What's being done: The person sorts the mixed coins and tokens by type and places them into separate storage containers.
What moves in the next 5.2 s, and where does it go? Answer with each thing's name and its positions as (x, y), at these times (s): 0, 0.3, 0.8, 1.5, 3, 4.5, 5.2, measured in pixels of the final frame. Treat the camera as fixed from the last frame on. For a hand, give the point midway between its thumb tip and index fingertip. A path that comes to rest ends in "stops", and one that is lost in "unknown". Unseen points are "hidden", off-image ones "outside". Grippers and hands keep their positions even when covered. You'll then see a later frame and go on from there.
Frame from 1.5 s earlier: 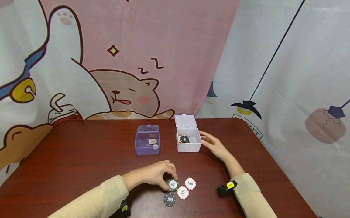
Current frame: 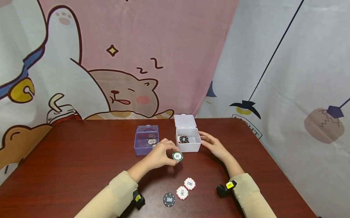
green and white poker chip: (177, 156) (179, 147) (181, 137) (183, 134) (183, 138) stops
left hand: (182, 158) (184, 148) (186, 138) (188, 135) (192, 147) (196, 184) (197, 187)

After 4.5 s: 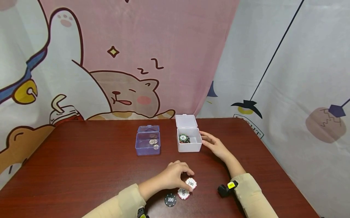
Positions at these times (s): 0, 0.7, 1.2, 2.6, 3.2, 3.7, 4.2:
white and red 100 poker chip: (191, 183) (191, 184) (191, 185) (187, 162) (186, 147) (185, 137) (183, 135)
left hand: (198, 184) (198, 187) (198, 187) (194, 163) (193, 147) (192, 138) (190, 136)

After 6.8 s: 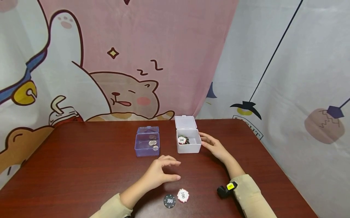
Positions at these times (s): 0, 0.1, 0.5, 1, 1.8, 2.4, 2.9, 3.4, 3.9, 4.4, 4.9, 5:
black 100 poker chip: (170, 201) (170, 201) (170, 201) (170, 201) (170, 201) (169, 202) (168, 200) (169, 188) (172, 175) (175, 161) (179, 148) (179, 146)
left hand: (185, 171) (183, 175) (181, 186) (177, 198) (175, 203) (175, 206) (174, 204) (174, 190) (177, 177) (181, 163) (184, 150) (184, 147)

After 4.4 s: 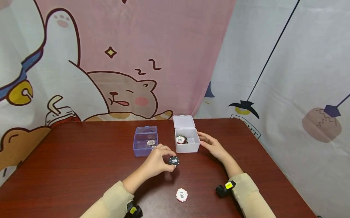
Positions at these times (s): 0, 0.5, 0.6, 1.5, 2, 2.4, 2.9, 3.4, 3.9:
black 100 poker chip: (174, 161) (177, 148) (178, 145) (181, 133) (181, 135) (181, 138) stops
left hand: (179, 163) (182, 150) (183, 147) (186, 134) (187, 135) (186, 134) (188, 138) (192, 153) (193, 175)

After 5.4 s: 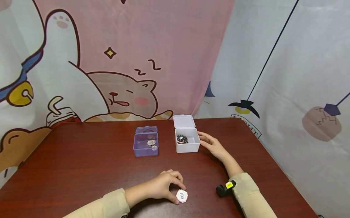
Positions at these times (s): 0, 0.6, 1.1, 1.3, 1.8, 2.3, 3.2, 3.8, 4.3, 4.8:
white and red 100 poker chip: (182, 196) (181, 197) (180, 194) (180, 189) (178, 173) (177, 160) (181, 138) (182, 133) (183, 134) (185, 136)
left hand: (186, 198) (186, 199) (184, 198) (184, 193) (182, 176) (182, 162) (185, 140) (187, 135) stops

